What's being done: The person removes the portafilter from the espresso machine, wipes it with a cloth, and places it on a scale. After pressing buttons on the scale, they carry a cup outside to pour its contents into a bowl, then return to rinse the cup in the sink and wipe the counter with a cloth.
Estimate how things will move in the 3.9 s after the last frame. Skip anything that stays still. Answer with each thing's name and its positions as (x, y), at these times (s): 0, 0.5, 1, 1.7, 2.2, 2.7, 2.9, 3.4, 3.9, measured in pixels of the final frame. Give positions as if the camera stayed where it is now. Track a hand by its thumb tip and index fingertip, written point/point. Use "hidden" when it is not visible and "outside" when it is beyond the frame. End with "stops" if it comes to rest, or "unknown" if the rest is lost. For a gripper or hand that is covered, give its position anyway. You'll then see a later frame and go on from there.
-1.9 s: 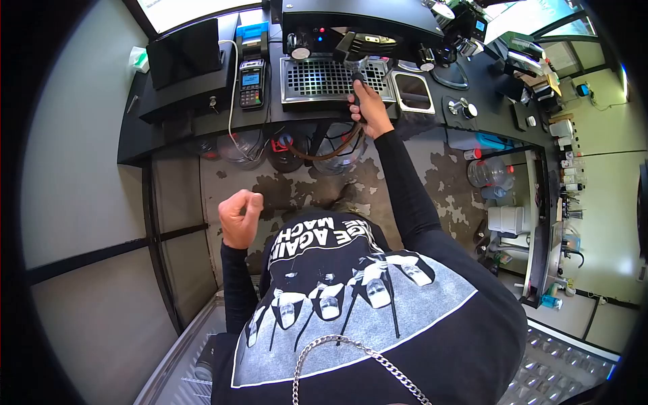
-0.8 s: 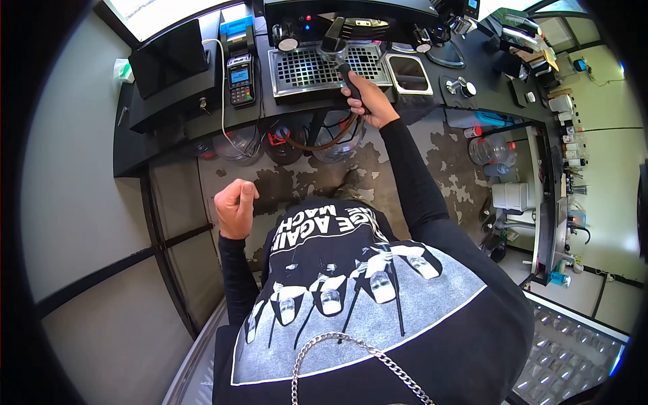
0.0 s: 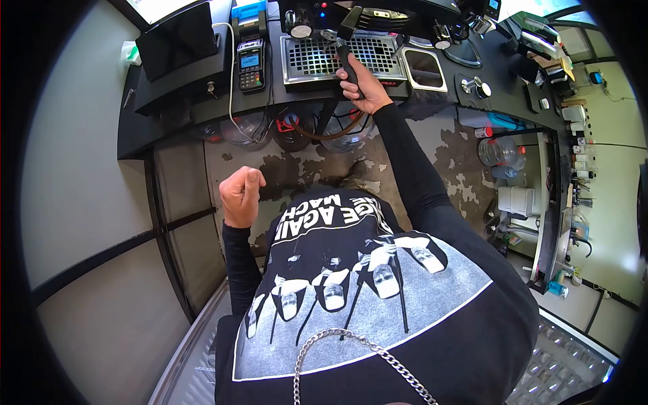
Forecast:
portafilter with black handle: (342, 51) (351, 47) (347, 51) (351, 52) (353, 54) (352, 55) (352, 55) (348, 54) (359, 55)
left hand: (253, 169)/(258, 185) (268, 174)/(269, 188) unknown
right hand: (351, 56)/(336, 60) (355, 57)/(361, 64) (356, 65)/(363, 51) (365, 70)/(362, 50) (358, 71)/(360, 64) (364, 62)/(351, 71) (365, 63)/(350, 70) (364, 63)/(349, 70) (372, 62)/(360, 70)

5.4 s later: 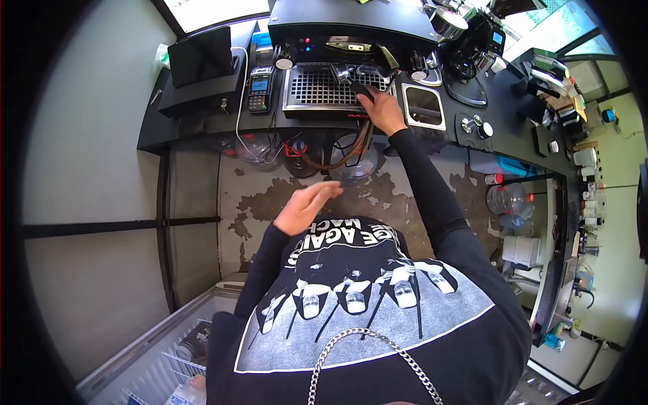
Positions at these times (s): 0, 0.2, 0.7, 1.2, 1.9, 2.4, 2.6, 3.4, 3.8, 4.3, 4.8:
portafilter with black handle: (354, 85) (352, 85) (348, 88) (346, 88) (347, 91) (343, 91) (343, 91) (341, 89) (339, 93) (335, 95) (332, 95)
left hand: (329, 190)/(338, 183) (297, 195)/(309, 190) (291, 192)/(300, 184) (315, 212)/(307, 231) (282, 207)/(284, 222) (280, 210)/(276, 212) (290, 223)/(285, 222) (306, 228)/(300, 226) (354, 223)/(347, 221) (305, 195)/(302, 193) (201, 128)/(197, 117)
right hand: (359, 97)/(366, 88) (358, 98)/(364, 89) (353, 103)/(361, 93) (351, 104)/(360, 96) (350, 106)/(359, 95) (344, 106)/(355, 98) (343, 107)/(354, 100) (346, 106)/(353, 98) (345, 104)/(346, 100) (341, 113)/(343, 95) (336, 116)/(342, 95)

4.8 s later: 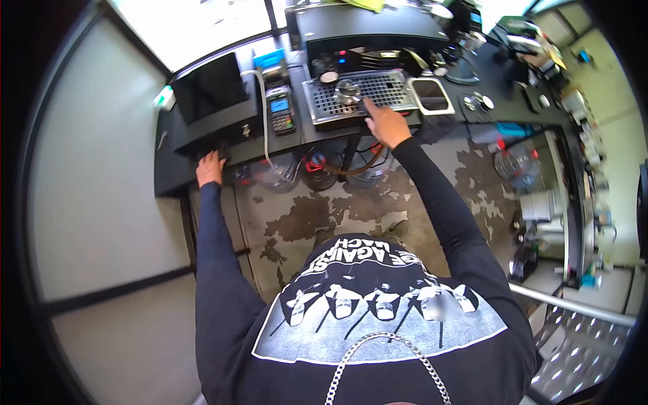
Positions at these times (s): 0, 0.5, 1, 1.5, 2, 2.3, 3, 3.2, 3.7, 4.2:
portafilter with black handle: (358, 101) (383, 93) (392, 91) (382, 97) (375, 99) (376, 99) (382, 100) (384, 99) (377, 98) (371, 104)
small black scale: (208, 151) (246, 136) (340, 83) (363, 98) stops
left hand: (223, 160)/(215, 150) (240, 139)/(239, 136) (346, 99)/(344, 95) (355, 183)/(355, 182) (305, 286)/(302, 290) (293, 266)/(289, 268) (317, 268)/(312, 271) (328, 266)/(323, 269) (316, 265)/(311, 268) (272, 260)/(270, 267)
right hand: (367, 121)/(368, 100) (386, 106)/(392, 92) (397, 104)/(401, 92) (391, 115)/(393, 96) (377, 118)/(382, 98) (381, 112)/(385, 97) (386, 118)/(390, 100) (389, 113)/(393, 96) (391, 112)/(376, 110) (385, 118)/(369, 125)

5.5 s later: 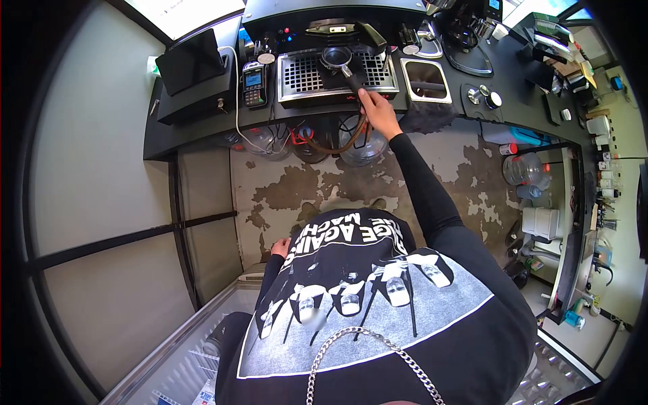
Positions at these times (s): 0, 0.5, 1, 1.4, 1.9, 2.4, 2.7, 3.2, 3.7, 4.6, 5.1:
left hand: (290, 238)/(287, 240) (282, 238)/(279, 239) (258, 225)/(256, 226) (265, 225)/(263, 226) (292, 228)/(289, 228) (292, 224)/(289, 227) (275, 225)/(271, 229) (257, 195)/(253, 206) (277, 239)/(271, 241) (316, 257)/(311, 260) (291, 228)/(287, 232)
right hand: (361, 91)/(360, 104) (358, 94)/(361, 111) (355, 95)/(360, 112) (352, 98)/(356, 116) (349, 99)/(351, 121) (349, 98)/(351, 121) (347, 100)/(350, 121) (349, 101)/(355, 120) (346, 98)/(352, 121) (349, 97)/(354, 128) (346, 102)/(353, 120)

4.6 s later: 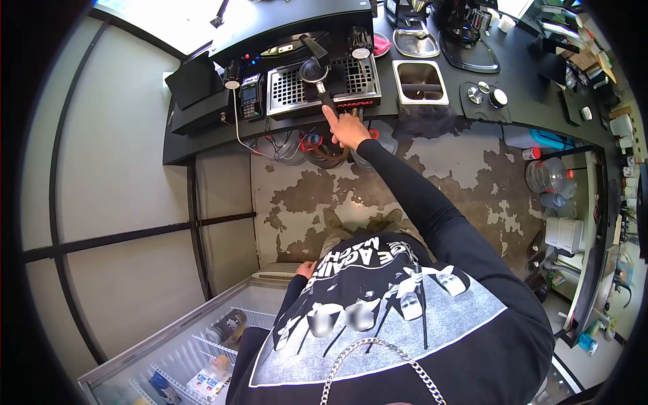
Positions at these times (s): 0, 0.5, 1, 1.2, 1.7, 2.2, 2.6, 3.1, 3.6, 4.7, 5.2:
portafilter with black handle: (322, 90) (328, 92) (324, 90) (318, 86) (326, 87) (382, 116) (431, 111) (431, 116) (432, 117) (433, 112) (461, 120)
left hand: (317, 260)/(313, 263) (292, 231)/(290, 234) (272, 242)/(270, 242) (270, 235)/(269, 238) (275, 227)/(274, 225) (295, 232)/(291, 231) (341, 243)/(334, 241) (380, 206)/(378, 211) (433, 151)/(427, 147) (403, 142)/(398, 150) (406, 135)/(404, 125)
right hand: (326, 107)/(337, 136) (329, 111)/(342, 128) (324, 109)/(337, 130) (321, 101)/(323, 117) (327, 104)/(330, 119) (386, 137)/(385, 148) (433, 129)/(430, 139) (432, 132)/(427, 145) (432, 132)/(428, 147) (436, 127)/(434, 145) (462, 138)/(448, 152)

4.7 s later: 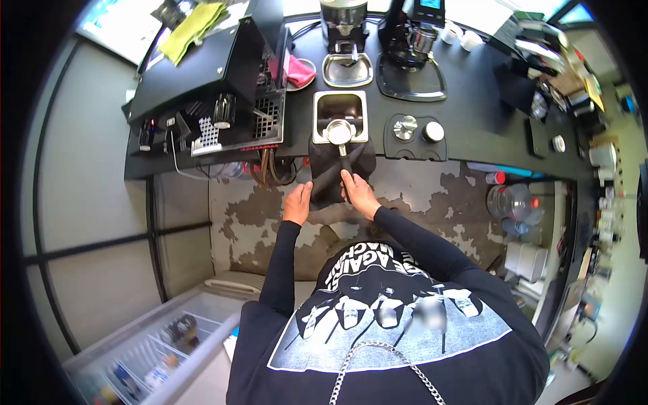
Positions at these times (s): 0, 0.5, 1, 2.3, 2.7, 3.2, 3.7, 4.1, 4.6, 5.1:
portafilter with black handle: (343, 153) (367, 166) (333, 210) (355, 192) (353, 187) (349, 190) (374, 175) (358, 168) (361, 196) (352, 190)
dark grey cloth: (332, 174) (326, 171) (331, 180) (341, 163) (341, 167) (340, 166) (350, 168) (340, 169) (347, 172) (340, 170)
left hand: (309, 184)/(307, 191) (309, 179)/(309, 168) (330, 197)/(325, 190) (326, 159)/(330, 156) (331, 154)/(329, 151) (330, 153)/(339, 162) (330, 164)/(322, 158) (322, 166)/(319, 158) (333, 186)/(326, 175) (331, 182)/(329, 164)
right hand: (343, 171)/(344, 187) (365, 186)/(352, 198) (335, 207)/(331, 222) (350, 199)/(361, 195) (353, 196)/(361, 193) (345, 201)/(363, 198) (375, 190)/(388, 178) (359, 180)/(376, 166) (361, 210)/(382, 199) (349, 202)/(371, 192)

